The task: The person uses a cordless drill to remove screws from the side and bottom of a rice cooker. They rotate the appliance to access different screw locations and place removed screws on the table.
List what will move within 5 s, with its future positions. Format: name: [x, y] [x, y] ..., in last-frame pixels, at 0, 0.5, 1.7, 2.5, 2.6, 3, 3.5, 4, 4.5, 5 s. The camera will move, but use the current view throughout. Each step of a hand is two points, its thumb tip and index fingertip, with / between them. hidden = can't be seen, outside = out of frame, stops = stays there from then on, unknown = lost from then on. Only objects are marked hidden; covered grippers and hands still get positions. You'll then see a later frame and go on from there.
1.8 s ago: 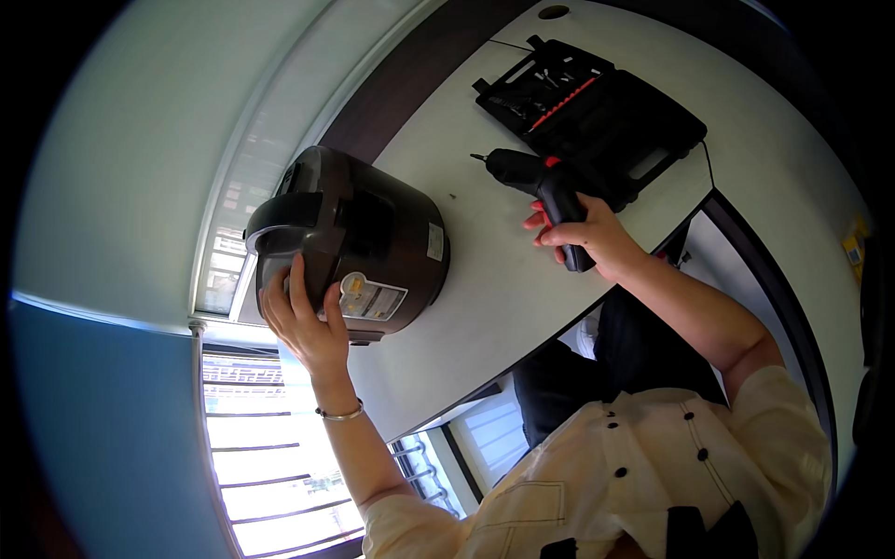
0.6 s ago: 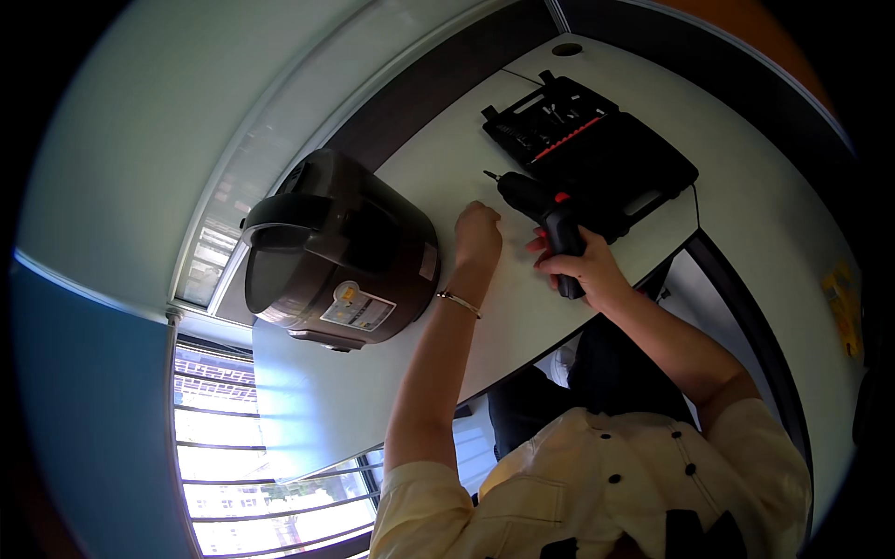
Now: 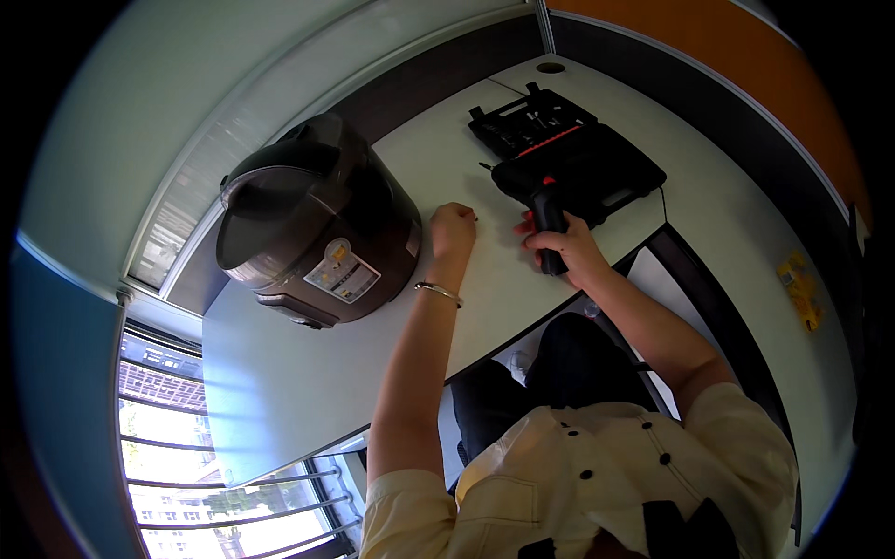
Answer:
black and red cordless drill: [537, 194] [530, 195] [518, 205] stops
small metal screw: [474, 217] [474, 217] [474, 217] [474, 217] [474, 217] [474, 217] hidden hidden hidden [459, 239]
left hand: [466, 215]/[468, 212] [477, 239]/[475, 218] [242, 278]/[225, 254] [223, 292]/[212, 276] [218, 293]/[212, 277] [379, 306]/[379, 297] [456, 225]/[467, 215] [465, 226]/[469, 222] [454, 239]/[459, 237] [451, 250]/[452, 240]
right hand: [529, 243]/[525, 219] [529, 235]/[524, 219] [512, 236]/[514, 233] stops

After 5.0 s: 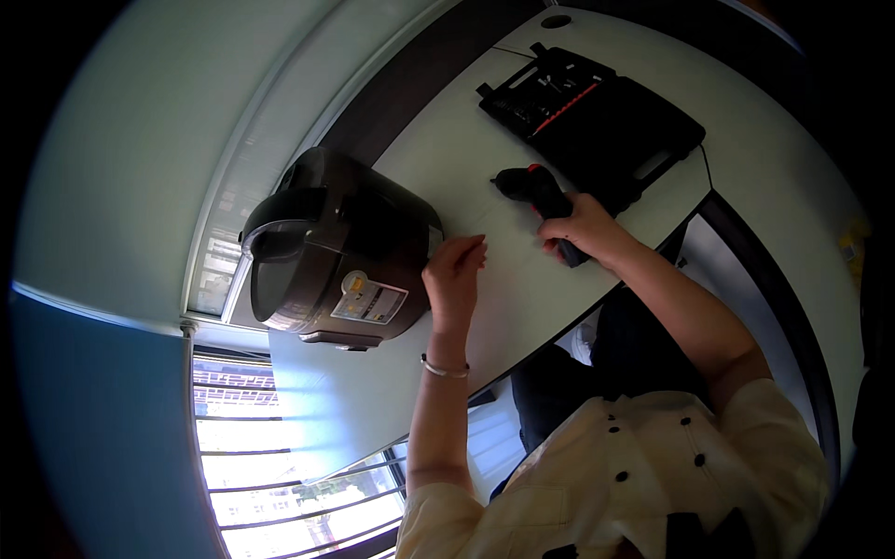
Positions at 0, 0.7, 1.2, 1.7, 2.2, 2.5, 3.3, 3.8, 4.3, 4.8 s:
black and red cordless drill: [541, 191] [562, 223] [564, 234] [651, 148] [682, 129] [664, 150] [563, 258] [571, 284] [593, 255] [606, 262]
small metal screw: [484, 240] [498, 286] hidden hidden hidden [566, 214] hidden hidden [487, 327] [445, 279]
left hand: [480, 249]/[480, 239] [494, 294]/[495, 285] [495, 299]/[499, 289] [577, 222]/[581, 212] [616, 219]/[618, 208] [559, 233]/[559, 220] [483, 330]/[481, 321] [499, 339]/[493, 328] [489, 329]/[488, 319] [439, 280]/[439, 272]
right hand: [540, 233]/[543, 223] [570, 273]/[567, 253] [576, 284]/[571, 268] [657, 219]/[643, 182] [683, 186]/[669, 156] [674, 214]/[652, 183] [569, 309]/[567, 292] [579, 342]/[571, 312] [621, 317]/[595, 293] [644, 328]/[604, 305]

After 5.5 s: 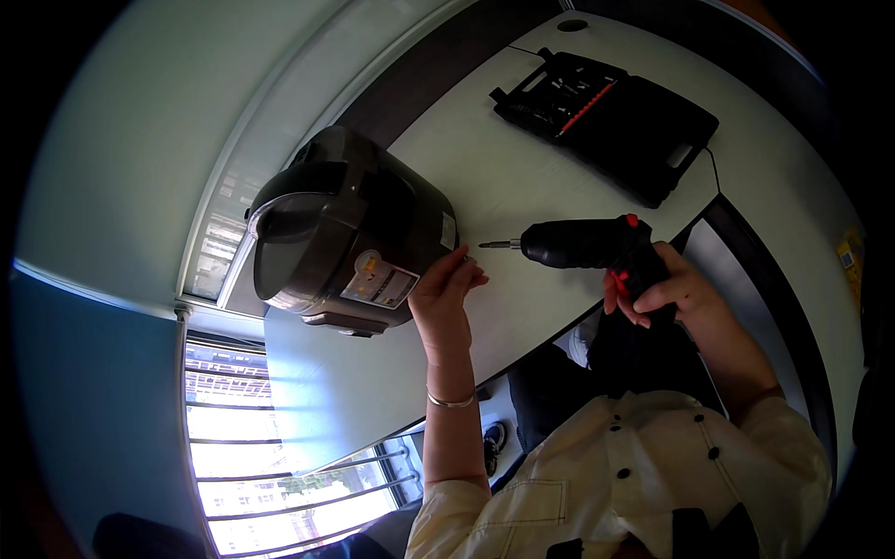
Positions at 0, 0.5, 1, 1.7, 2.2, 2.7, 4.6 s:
black and red cordless drill: [608, 247] [607, 239] [592, 228] [579, 208] [578, 210] [582, 217] [573, 224]
small metal screw: [468, 256] [442, 232] [401, 211] hidden hidden hidden hidden
left hand: [465, 265]/[463, 248] [435, 244]/[434, 231] [398, 218]/[398, 204] [416, 234]/[417, 221] [433, 273]/[431, 264] [386, 223]/[378, 219] [383, 201]/[382, 194]
right hand: [646, 306]/[609, 287] [643, 303]/[609, 281] [624, 286]/[596, 264] [616, 258]/[592, 247] [609, 257]/[587, 247] [612, 270]/[585, 255] [607, 280]/[583, 261]

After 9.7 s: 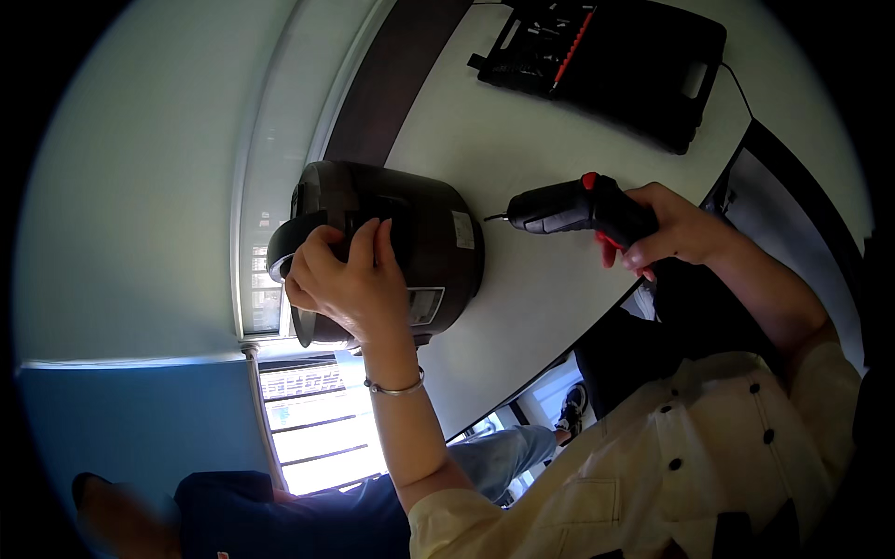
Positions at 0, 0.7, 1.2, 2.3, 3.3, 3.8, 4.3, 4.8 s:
black and red cordless drill: [580, 207] [576, 203] [544, 188] [512, 187] [506, 186] [501, 181] [504, 176] [503, 173]
left hand: [386, 223]/[371, 227] [388, 224]/[372, 223] [385, 227]/[373, 226] [381, 230]/[371, 227] [299, 287]/[273, 272] [281, 270]/[267, 241] [278, 275]/[267, 242] [277, 278]/[267, 242]
right hand: [634, 266]/[607, 242] [629, 263]/[601, 238] [601, 258]/[567, 231] [577, 260]/[534, 231] [576, 246]/[534, 225] [556, 244]/[541, 215] [552, 237]/[549, 207] [552, 236]/[549, 205]

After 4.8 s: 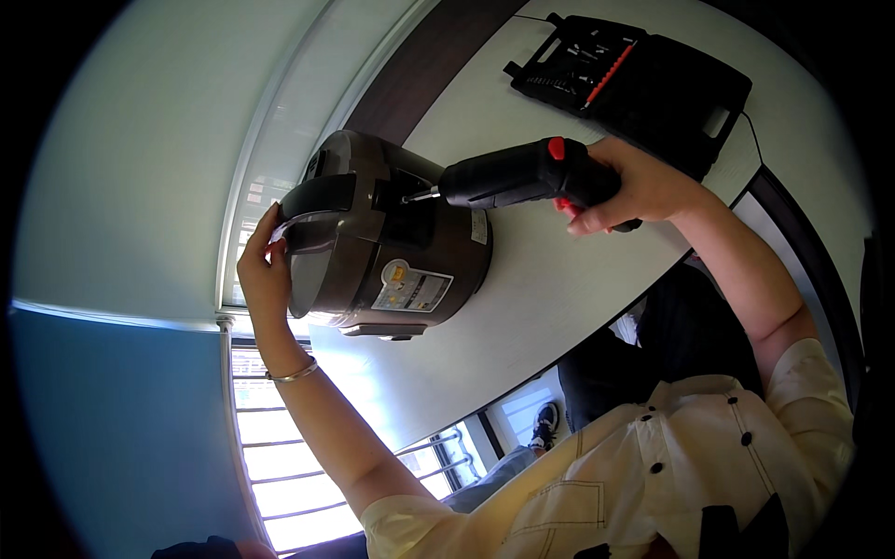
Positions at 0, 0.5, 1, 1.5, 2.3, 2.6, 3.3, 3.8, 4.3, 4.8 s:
black and red cordless drill: [538, 172] [541, 176] [540, 176] [539, 178] [543, 179] [569, 157] [563, 186] [562, 179] [578, 177] [587, 159]
right hand: [576, 236]/[575, 209] [577, 239]/[576, 210] [576, 237]/[574, 210] [575, 237]/[572, 210] [580, 237]/[571, 210] [603, 222]/[594, 203] [559, 232]/[554, 214] [567, 222]/[561, 208] [576, 219]/[570, 207] [596, 205]/[590, 192]

